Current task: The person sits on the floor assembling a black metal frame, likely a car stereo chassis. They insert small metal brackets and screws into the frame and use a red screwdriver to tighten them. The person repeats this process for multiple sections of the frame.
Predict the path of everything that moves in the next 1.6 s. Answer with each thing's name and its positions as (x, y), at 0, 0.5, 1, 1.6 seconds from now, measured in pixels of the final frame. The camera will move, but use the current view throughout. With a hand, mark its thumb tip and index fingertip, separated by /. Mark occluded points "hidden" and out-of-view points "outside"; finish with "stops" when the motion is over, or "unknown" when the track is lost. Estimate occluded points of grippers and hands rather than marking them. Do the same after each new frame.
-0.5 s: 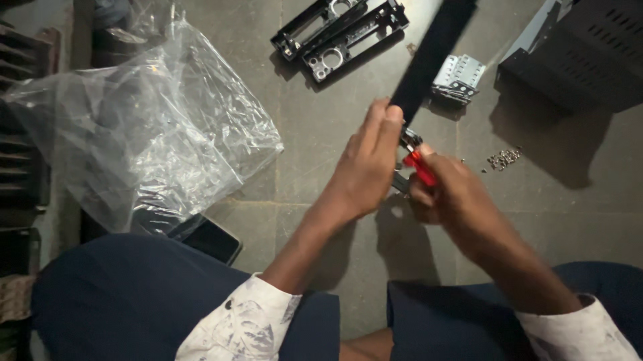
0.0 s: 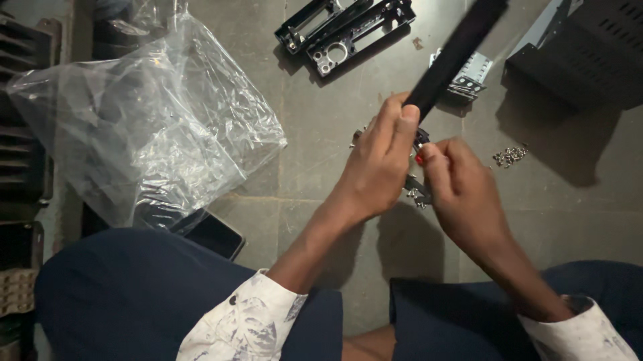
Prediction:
black metal stereo frame: (445, 70) (444, 68) (441, 52) (450, 65)
red screwdriver: (422, 158) (431, 156) (450, 147) (432, 165)
right hand: (429, 152)/(426, 168) (421, 160)/(437, 151) (440, 140)/(445, 143) (432, 150)/(428, 170)

